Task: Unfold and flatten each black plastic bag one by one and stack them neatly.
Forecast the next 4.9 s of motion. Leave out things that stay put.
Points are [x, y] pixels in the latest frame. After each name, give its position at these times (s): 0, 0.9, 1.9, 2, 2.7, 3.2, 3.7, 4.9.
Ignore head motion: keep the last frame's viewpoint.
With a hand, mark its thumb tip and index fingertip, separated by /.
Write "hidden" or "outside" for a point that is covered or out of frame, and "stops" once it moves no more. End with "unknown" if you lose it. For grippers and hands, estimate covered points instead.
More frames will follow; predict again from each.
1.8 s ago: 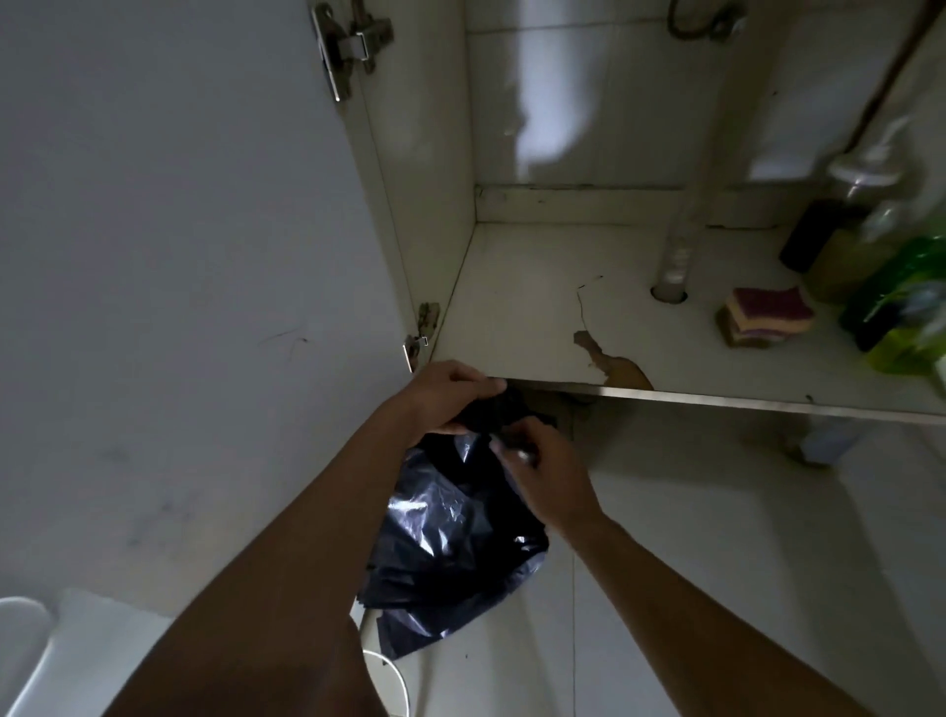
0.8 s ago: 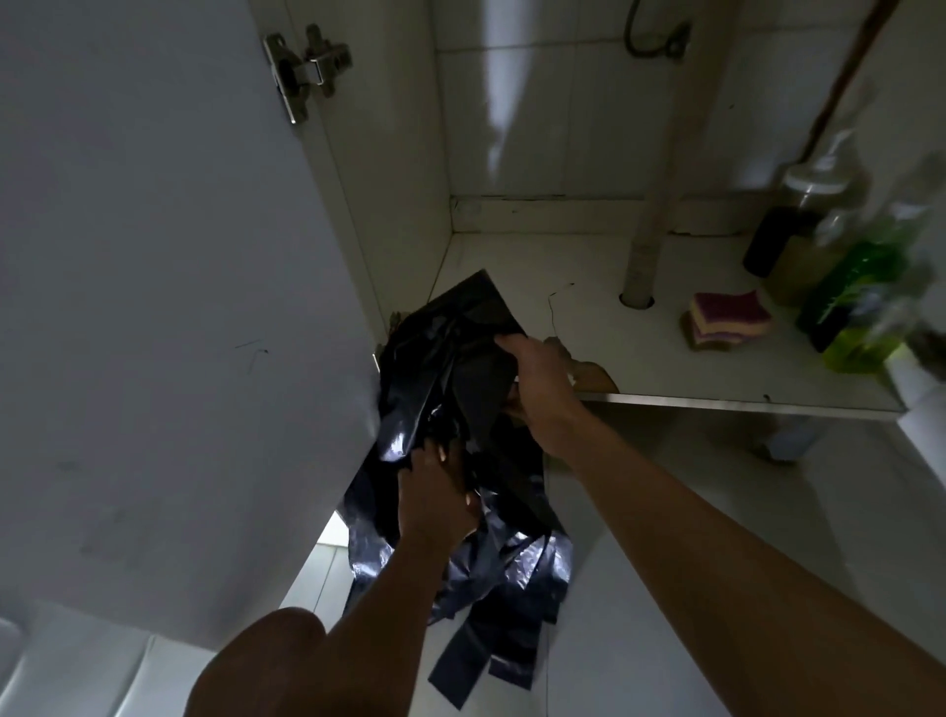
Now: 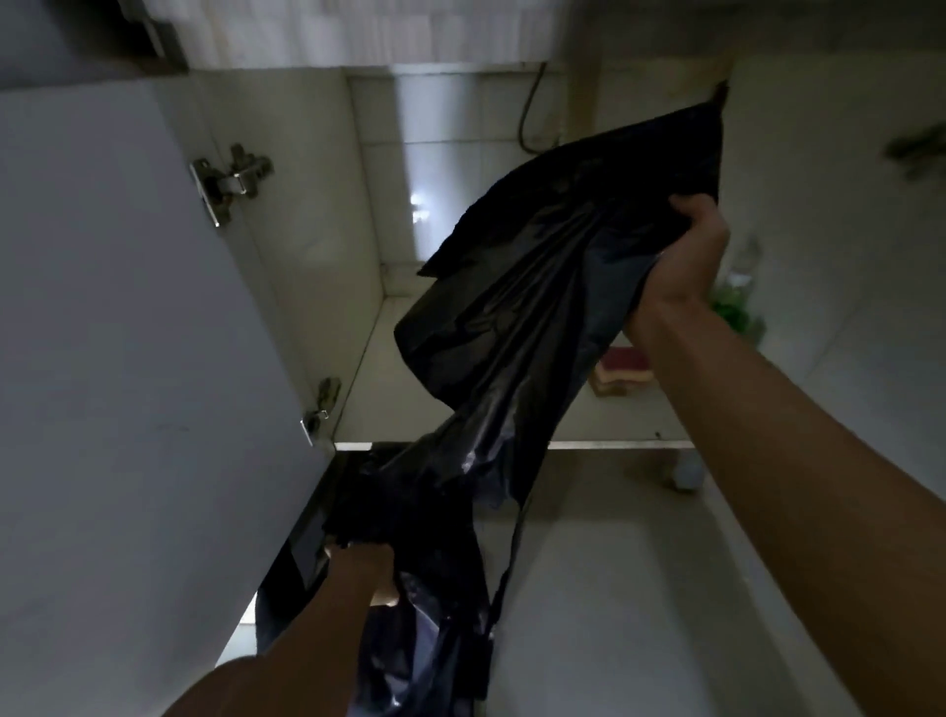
black plastic bag: [540, 296] [665, 424] [729, 628] [716, 639] outside outside outside outside
left hand: [389, 595]/[381, 564] [628, 305]/[615, 292] [615, 669]/[616, 670] [599, 702]/[600, 698] outside outside/[592, 662] outside/[583, 674] [378, 622]/[353, 570]
right hand: [659, 200]/[633, 194] [828, 292]/[827, 289] outside/[824, 709] outside outside outside outside [395, 678]/[402, 669]

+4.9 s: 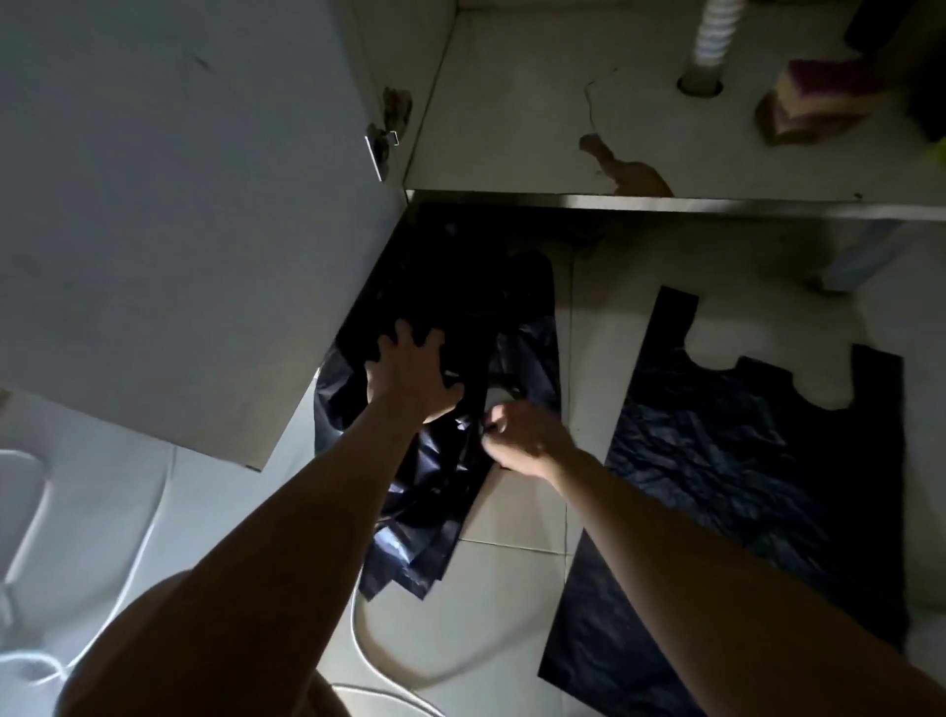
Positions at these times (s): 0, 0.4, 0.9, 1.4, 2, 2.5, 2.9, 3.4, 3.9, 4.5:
black plastic bag: [480, 310] [483, 316] [491, 253] [662, 30] outside outside outside outside outside [897, 495]
left hand: [462, 388]/[433, 338] [459, 392]/[438, 308] [457, 381]/[444, 302] [453, 374]/[414, 318] [825, 86]/outside outside outside outside outside [807, 559]/[790, 546]
right hand: [483, 437]/[487, 432] [467, 272]/[487, 220] [506, 156]/[510, 168] outside outside outside outside outside outside outside

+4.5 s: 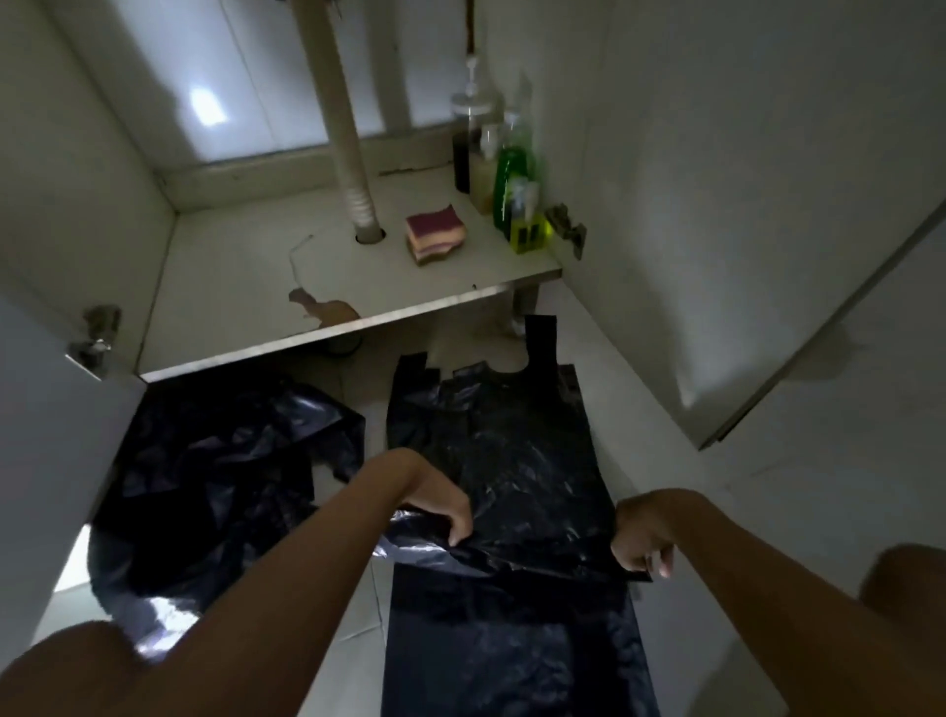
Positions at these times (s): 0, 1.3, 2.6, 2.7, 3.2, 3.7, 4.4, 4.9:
black plastic bag: [500, 473] [507, 560] [503, 554] [502, 554] [493, 517] stops
black plastic bag: hidden [257, 426] [257, 426] [257, 426] [257, 426] [268, 422] [312, 372] [358, 294]
left hand: [457, 540]/[446, 536] [464, 508]/[442, 466] [470, 506]/[442, 472] [467, 508]/[441, 473] [317, 443]/[308, 425] [238, 489]/[217, 448] [145, 376]/[145, 382] [243, 111]/[231, 137]
right hand: [624, 563]/[622, 555] [537, 528]/[555, 483] [521, 523]/[540, 480] [521, 527]/[539, 482] [427, 473]/[433, 446] [312, 453]/[308, 423] [320, 309]/[323, 291] [324, 220]/[379, 165]

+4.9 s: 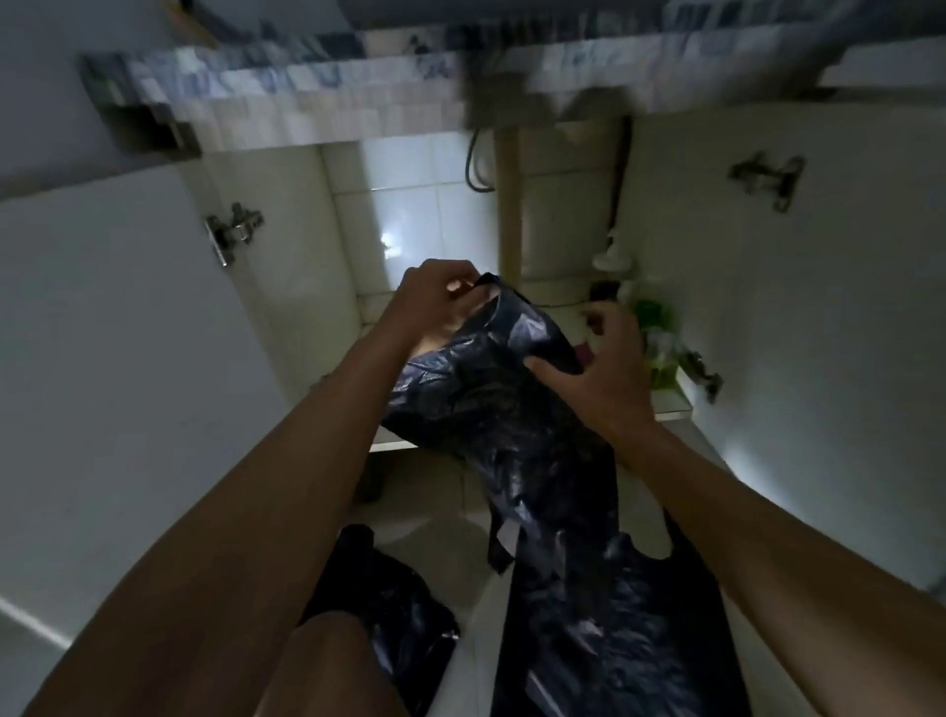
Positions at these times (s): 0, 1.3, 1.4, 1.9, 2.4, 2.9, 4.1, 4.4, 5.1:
black plastic bag: [503, 407] [633, 369] [635, 384] [628, 517] [618, 622] [619, 661] outside stops
left hand: [493, 289]/[481, 303] [564, 249]/[552, 246] [577, 274]/[569, 270] [559, 553]/[559, 549] [551, 674]/[558, 662] outside/[562, 712] [590, 650]/[566, 599] [601, 674]/[575, 620] [589, 692]/[566, 638]
right hand: [529, 361]/[572, 325] [807, 250]/[791, 272] [808, 279]/[800, 305] [809, 606]/[789, 613] outside outside [654, 698]/[674, 648] [652, 712]/[673, 659] outside/[668, 692]

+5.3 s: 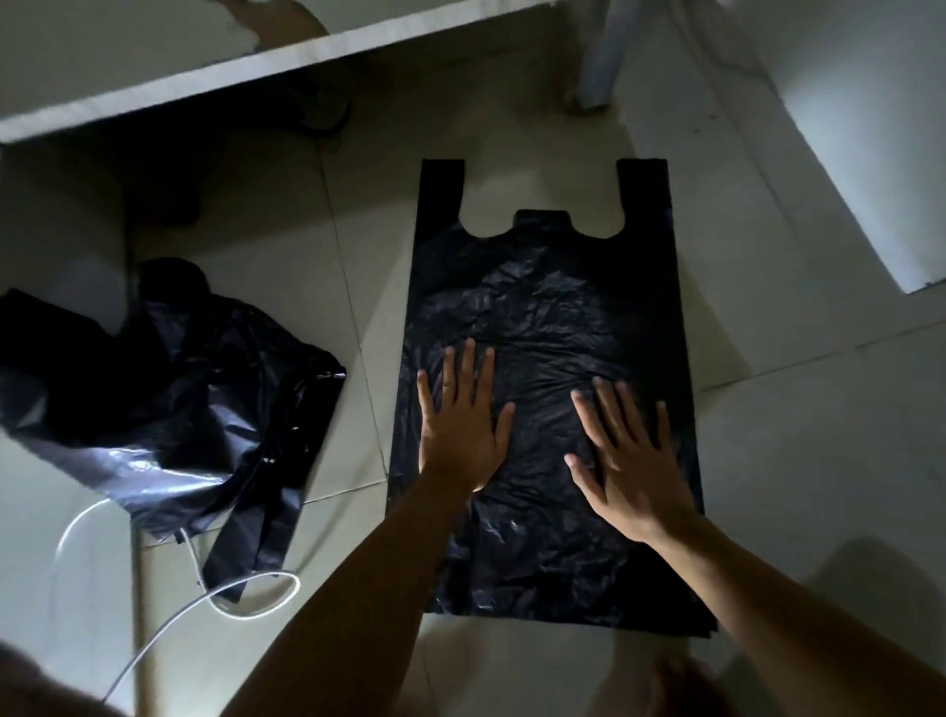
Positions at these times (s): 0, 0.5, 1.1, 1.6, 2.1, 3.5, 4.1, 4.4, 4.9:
black plastic bag: [544, 421] [572, 359] stops
black plastic bag: [207, 399] [207, 399] [145, 410] [90, 302] [62, 254] outside outside [657, 69] [560, 335]
left hand: [509, 401]/[483, 352] [199, 329]/[176, 312] [72, 345]/[90, 342] outside outside unknown
right hand: [570, 457]/[584, 393] [321, 366]/[307, 300] [219, 420]/[228, 314] [211, 264]/[221, 287] [188, 256]/[184, 226] unknown

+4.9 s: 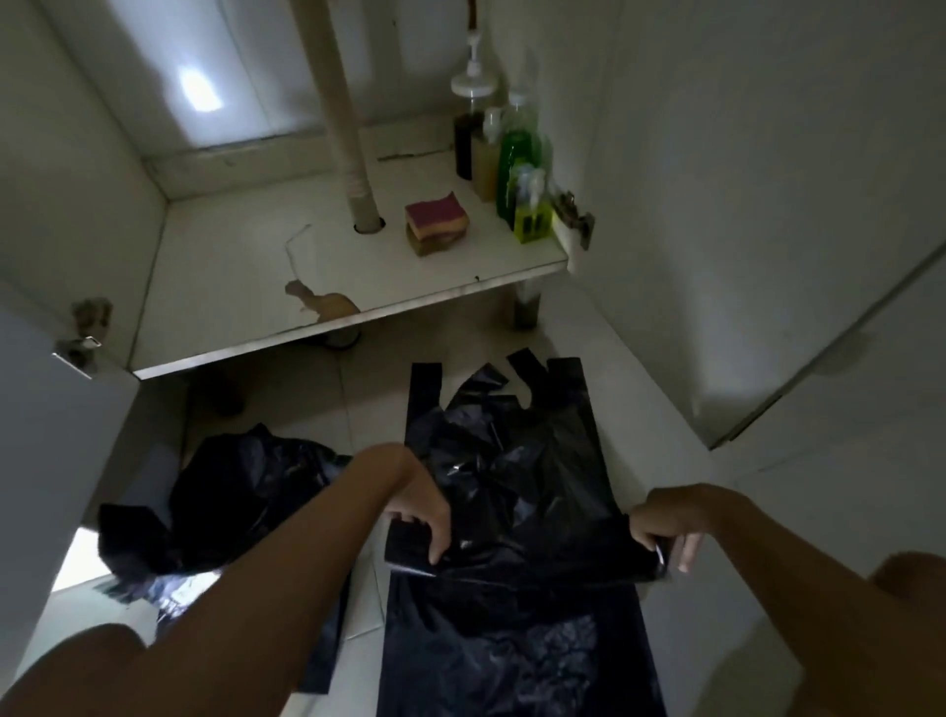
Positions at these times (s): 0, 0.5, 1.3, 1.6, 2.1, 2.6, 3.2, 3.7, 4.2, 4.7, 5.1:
black plastic bag: [510, 488] [519, 560] [508, 549] [507, 548] [500, 541] [500, 531] [500, 533] [500, 550] [507, 556] stops
left hand: [431, 554]/[437, 539] [470, 583]/[458, 591] [424, 418]/[422, 434] [435, 414]/[428, 432] [430, 396]/[426, 405] [423, 400]/[427, 399] [414, 394]/[411, 399] [429, 558]/[430, 526] [436, 553]/[432, 515] [448, 509]/[430, 482] [459, 531]/[427, 498]

